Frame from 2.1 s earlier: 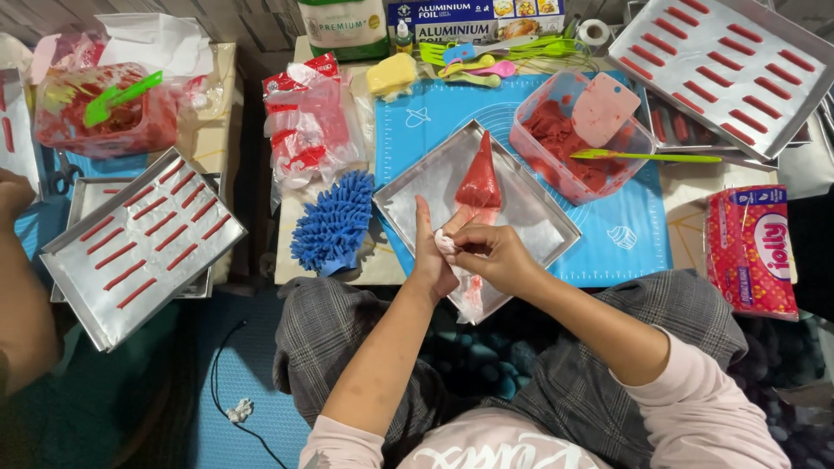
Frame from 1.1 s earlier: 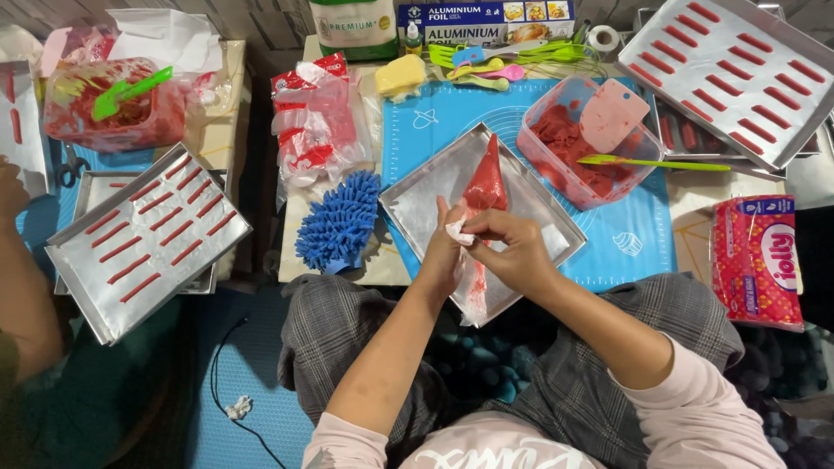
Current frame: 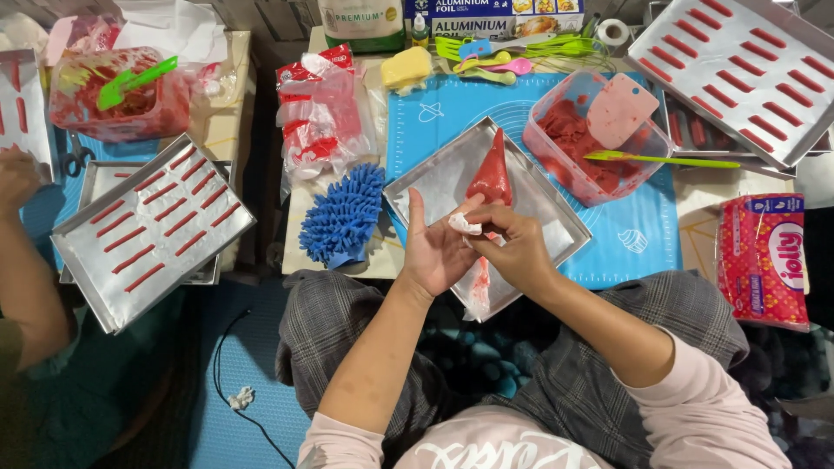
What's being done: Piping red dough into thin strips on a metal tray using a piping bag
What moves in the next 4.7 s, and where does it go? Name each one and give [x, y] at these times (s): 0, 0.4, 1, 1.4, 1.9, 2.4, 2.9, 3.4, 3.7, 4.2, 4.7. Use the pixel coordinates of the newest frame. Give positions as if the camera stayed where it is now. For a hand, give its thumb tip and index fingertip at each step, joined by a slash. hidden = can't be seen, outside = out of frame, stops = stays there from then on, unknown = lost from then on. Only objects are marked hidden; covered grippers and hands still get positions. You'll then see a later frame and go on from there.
crumpled white tissue: [464, 224] [447, 249] [488, 215] [439, 275] [500, 197] [457, 290] [456, 239] [492, 202] [444, 320] [476, 216] [471, 226]
left hand: [404, 192]/[477, 194] [395, 195]/[465, 196] [400, 192]/[483, 181] [415, 192]/[471, 181] [399, 195]/[476, 198] [389, 190]/[474, 176] [380, 199]/[457, 179] [369, 197]/[453, 168] [372, 190]/[445, 159] [438, 197]/[501, 203] [427, 190]/[470, 180]
right hand: [468, 237]/[469, 222] [449, 256]/[448, 245] [489, 230]/[486, 212] [444, 276]/[437, 273] [502, 206]/[506, 189] [459, 304]/[450, 287] [460, 244]/[457, 238] [493, 212]/[495, 199] [441, 319]/[437, 304] [468, 224]/[475, 210] [476, 231]/[480, 214]

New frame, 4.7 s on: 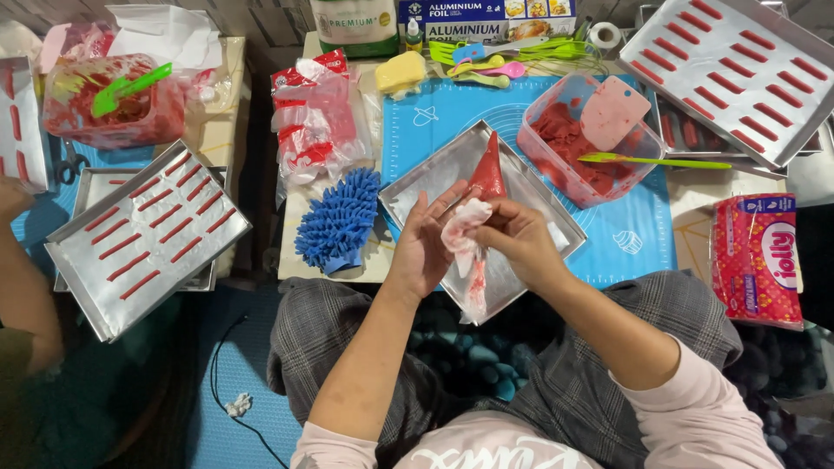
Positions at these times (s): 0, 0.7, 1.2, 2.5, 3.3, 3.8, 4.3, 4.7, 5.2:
crumpled white tissue: [464, 228] [477, 225] [445, 212] [465, 213] [447, 206] [465, 205] [476, 203] [465, 211] [477, 224]
left hand: [419, 193]/[462, 183] [479, 234]/[474, 224] [444, 205]/[441, 204] [482, 232]/[476, 220] [451, 210]/[448, 203] [463, 218]/[454, 201] [448, 213]/[444, 197] [447, 210]/[455, 202] [484, 230]/[474, 214]
right hand: [468, 233]/[472, 216] [477, 234]/[482, 218] [477, 218]/[498, 206] [480, 224]/[511, 194] [475, 219]/[516, 197] [477, 223]/[476, 196] [486, 205]/[490, 202] [477, 217]/[483, 210] [476, 229]/[480, 218]

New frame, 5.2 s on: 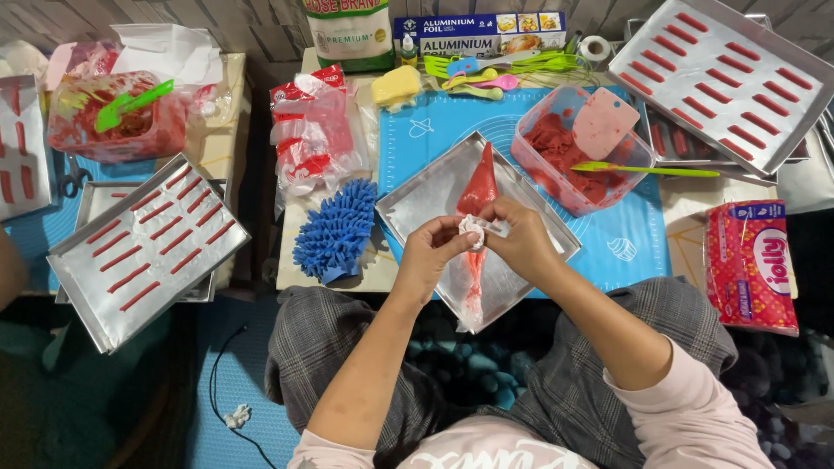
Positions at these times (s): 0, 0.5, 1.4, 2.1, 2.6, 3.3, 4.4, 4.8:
crumpled white tissue: [473, 232] [466, 231] [478, 208] [677, 243] [680, 241] [667, 240] [578, 232] [581, 219]
left hand: [480, 238]/[470, 222] [469, 229]/[466, 227] [471, 212]/[464, 201] [448, 210]/[512, 212] [423, 208]/[462, 199] [466, 209]/[509, 203] [468, 253]/[506, 201] [433, 219]/[507, 205]
right hand: [472, 237]/[477, 226] [471, 236]/[485, 222] [482, 241]/[481, 187] [685, 243]/[689, 232] [578, 228]/[577, 221] [659, 250]/[667, 238] [560, 242]/[565, 238] [568, 225]/[582, 204]

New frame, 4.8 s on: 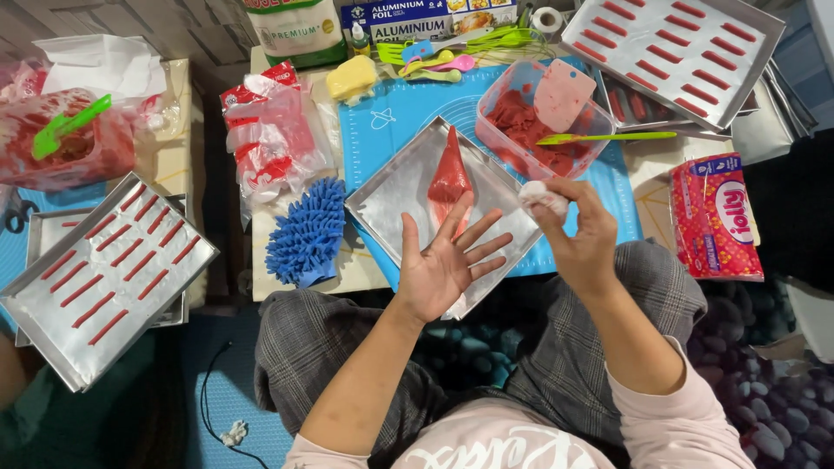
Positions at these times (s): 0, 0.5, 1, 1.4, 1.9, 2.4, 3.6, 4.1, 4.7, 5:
crumpled white tissue: [542, 199] [492, 308] [644, 198] [650, 205] stops
piping bag of red dough: [451, 180] [451, 180] [451, 180] [448, 184] [460, 191] [500, 195] [432, 229] [405, 247] [398, 249] [400, 241]
clear plastic tub of red dough: [545, 125] [545, 125] [545, 125] [545, 125] [545, 125] [545, 125] [539, 124] [516, 104] [507, 100] [507, 100]
left hand: [397, 216]/[470, 193] [395, 201]/[421, 180] [373, 200]/[422, 195] [422, 228]/[404, 220] [391, 204]/[381, 201] [401, 207]/[381, 206] [439, 210]/[429, 210] [415, 230]/[402, 227] [409, 236]/[399, 235] [411, 224]/[404, 227]
right hand: [532, 206]/[543, 184] [494, 308]/[486, 307] [608, 222]/[630, 225] [449, 190]/[478, 167] [441, 197]/[474, 171] [486, 198]/[508, 170] [605, 135]/[617, 159] [555, 123]/[562, 122] [534, 180]/[543, 178] [541, 171]/[538, 175]

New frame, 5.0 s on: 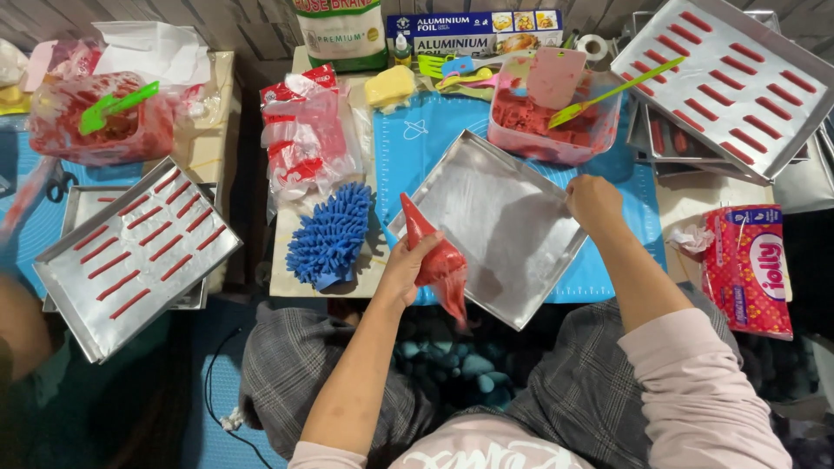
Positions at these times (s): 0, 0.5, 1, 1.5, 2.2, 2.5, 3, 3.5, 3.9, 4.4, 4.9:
piping bag of red dough: [434, 253] [460, 234] [446, 225] [444, 229] [448, 236] [455, 254] [443, 261] [440, 262] [456, 249] [446, 245] [446, 247]
left hand: [439, 234]/[431, 236] [461, 209]/[461, 204] [451, 205]/[448, 199] [458, 208]/[441, 204] [462, 217]/[456, 214] [464, 229]/[465, 238] [453, 237]/[453, 248] [445, 236]/[447, 248] [427, 250]/[440, 258] [426, 265]/[410, 253] [384, 254]/[383, 247]
right hand: [575, 193]/[571, 197] [504, 216]/[450, 285] [473, 239]/[472, 260] [461, 257]/[476, 271] [459, 249]/[473, 276] [461, 269]/[486, 289] [458, 281]/[482, 291] [458, 278]/[477, 289] [473, 264]/[497, 274] [466, 255]/[491, 272] [469, 254]/[493, 272]

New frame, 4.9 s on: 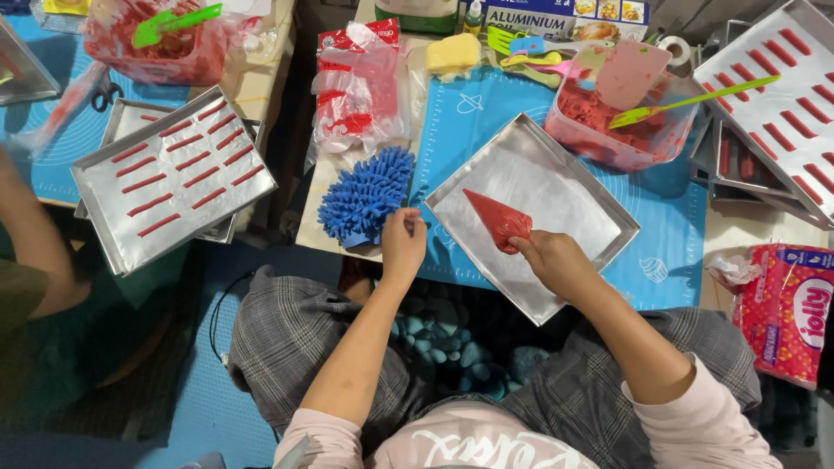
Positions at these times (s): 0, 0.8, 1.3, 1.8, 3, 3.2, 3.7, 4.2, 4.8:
piping bag of red dough: [503, 223] [487, 236] [486, 231] [487, 242] stops
left hand: [419, 223]/[419, 216] [485, 209]/[486, 218] [490, 204]/[488, 210] [495, 216]/[492, 226] [483, 219]/[486, 228] stops
right hand: [511, 238]/[531, 261] [499, 258]/[508, 279] [510, 240]/[525, 264] [499, 258]/[504, 274] stops

